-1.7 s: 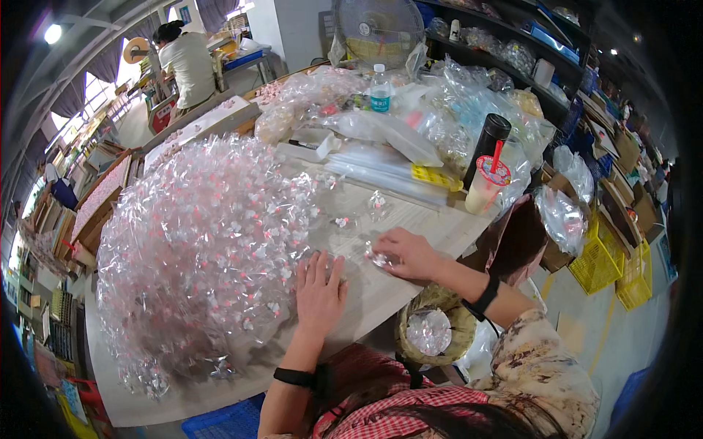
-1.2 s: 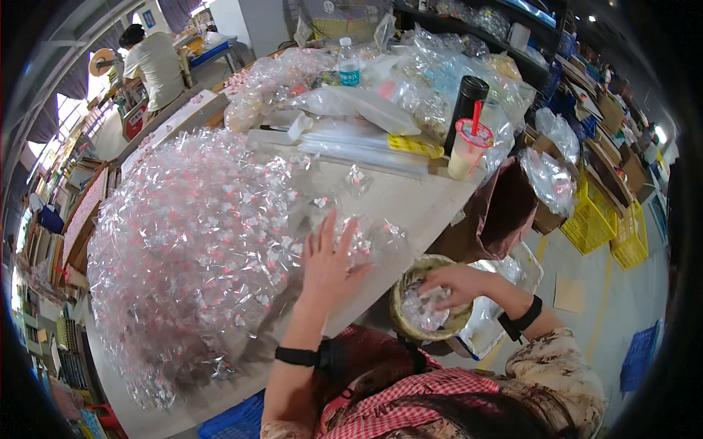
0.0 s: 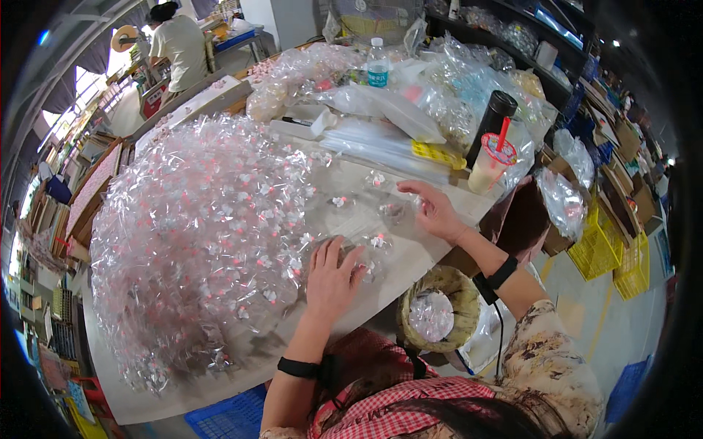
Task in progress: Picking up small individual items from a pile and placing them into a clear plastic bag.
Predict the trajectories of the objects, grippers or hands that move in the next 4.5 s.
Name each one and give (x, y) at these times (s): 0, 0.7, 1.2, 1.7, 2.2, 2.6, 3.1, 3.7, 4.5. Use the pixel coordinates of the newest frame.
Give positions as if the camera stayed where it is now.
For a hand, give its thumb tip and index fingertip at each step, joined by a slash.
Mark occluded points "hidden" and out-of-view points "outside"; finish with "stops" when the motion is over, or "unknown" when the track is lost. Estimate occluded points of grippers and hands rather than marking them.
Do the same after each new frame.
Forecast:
small wrapped pink-and-white items: (376, 180) (412, 262) hidden hidden hidden hidden hidden hidden hidden
small wrapped pink-and-white items: hidden hidden (380, 248) (380, 248) (427, 299) hidden hidden hidden hidden
left hand: (362, 268)/(358, 247) (367, 259)/(367, 240) (332, 258)/(337, 223) (344, 267)/(339, 245) (343, 268)/(341, 247) (343, 266)/(340, 245) (349, 274)/(345, 253) (391, 239)/(383, 206) (372, 262)/(365, 233)
right hand: (423, 211)/(401, 184) (412, 268)/(406, 248) (422, 280)/(413, 265) (390, 223)/(382, 204) (422, 299)/(410, 284) (362, 211)/(349, 183) (319, 201)/(317, 183) (408, 216)/(399, 189) (413, 168)/(407, 154)

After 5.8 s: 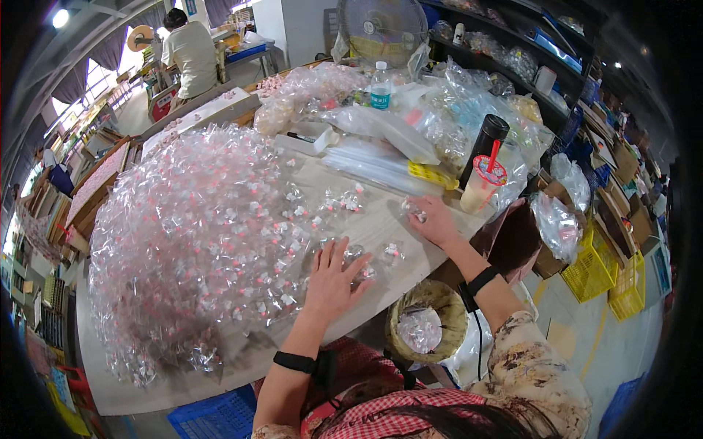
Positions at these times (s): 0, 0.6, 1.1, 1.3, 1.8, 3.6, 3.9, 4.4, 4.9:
small wrapped pink-and-white items: (414, 211) (423, 319) hidden hidden hidden hidden hidden hidden hidden
small wrapped pink-and-white items: (393, 252) (393, 252) (405, 251) (400, 244) (419, 217) hidden hidden hidden hidden
right hand: (409, 221)/(408, 204) (421, 334)/(408, 323) (402, 266)/(396, 244) (405, 255)/(395, 239) (421, 198)/(412, 202) (407, 288)/(402, 271) (385, 252)/(379, 236) (396, 238)/(399, 234) (379, 189)/(366, 180)

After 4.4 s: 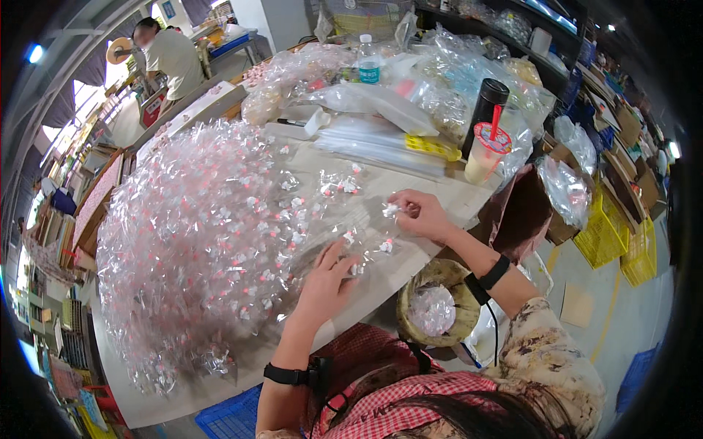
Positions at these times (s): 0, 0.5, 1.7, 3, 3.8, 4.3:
small wrapped pink-and-white items: (341, 182) (341, 182) (341, 182) (339, 163) (224, 103) hidden
left hand: (351, 283)/(357, 259) (364, 276)/(357, 245) (353, 267)/(352, 252) (338, 168)/(345, 170) (309, 327)/(302, 310) (306, 332)/(300, 315)
right hand: (400, 216)/(404, 211) (378, 165)/(364, 158) (363, 271)/(351, 243) (420, 218)/(410, 210) (232, 91)/(235, 95) (292, 195)/(270, 177)

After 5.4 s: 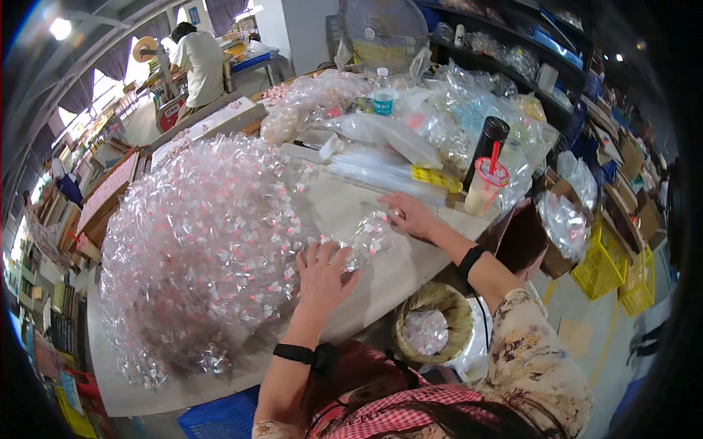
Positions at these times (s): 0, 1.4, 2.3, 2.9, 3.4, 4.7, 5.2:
small wrapped pink-and-white items: hidden (330, 235) (327, 234) (410, 265) hidden hidden hidden
small wrapped pink-and-white items: hidden hidden hidden hidden hidden (344, 264) (337, 279)
left hand: (357, 275)/(345, 249) (318, 266)/(309, 234) (324, 273)/(315, 246) (350, 264)/(353, 243) (344, 276)/(344, 251) (334, 291)/(315, 259) (339, 291)/(331, 279)
right hand: (390, 219)/(379, 198) (409, 250)/(405, 227) (331, 241)/(329, 221) (408, 279)/(395, 266) (398, 279)/(391, 245) (425, 302)/(420, 288) (355, 274)/(334, 263)

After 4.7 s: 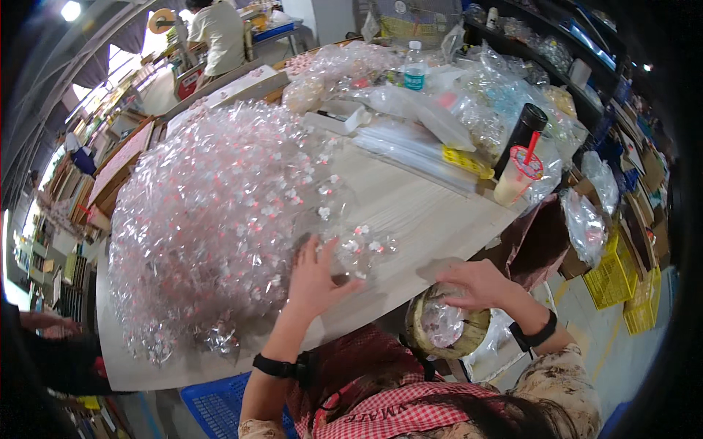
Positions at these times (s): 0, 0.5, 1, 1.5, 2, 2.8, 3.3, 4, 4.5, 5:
small wrapped pink-and-white items: (364, 246) (355, 261) (372, 251) (397, 247) (456, 289) hidden hidden hidden hidden hidden
left hand: (350, 274)/(333, 238) (355, 274)/(348, 260) (356, 266)/(356, 256) (390, 260)/(390, 236) (430, 323)/(450, 294) (402, 385)/(420, 353) (398, 347)/(404, 322) (378, 362)/(387, 353) (423, 338)/(400, 311) (407, 346)/(410, 341)
right hand: (444, 294)/(440, 278) (374, 256)/(353, 244) (394, 241)/(386, 231) (393, 250)/(387, 229) (453, 306)/(439, 288) (437, 266)/(425, 261) (416, 268)/(398, 256) (374, 297)/(351, 285) (501, 300)/(496, 295) (409, 301)/(405, 282)

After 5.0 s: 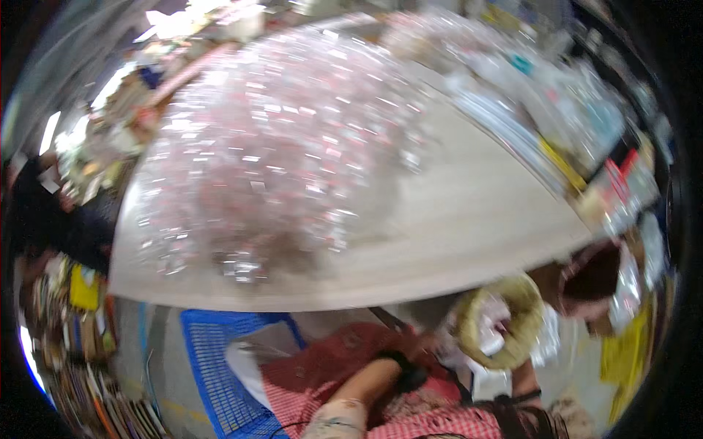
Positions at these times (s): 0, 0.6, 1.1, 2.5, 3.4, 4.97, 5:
clear plastic bag: (472, 333) (476, 321) (463, 334) (205, 418) (223, 406) (232, 402) (232, 402)
left hand: (431, 339)/(436, 334) (428, 334)/(429, 330) (449, 327)/(449, 327) outside/(171, 426) outside/(214, 435) outside/(212, 426) outside/(212, 426)
right hand: (459, 291)/(459, 269) (377, 269)/(374, 245) (382, 295)/(382, 275) (223, 320)/(221, 322) (261, 320)/(247, 328) (269, 342)/(259, 340) (269, 341)/(259, 340)

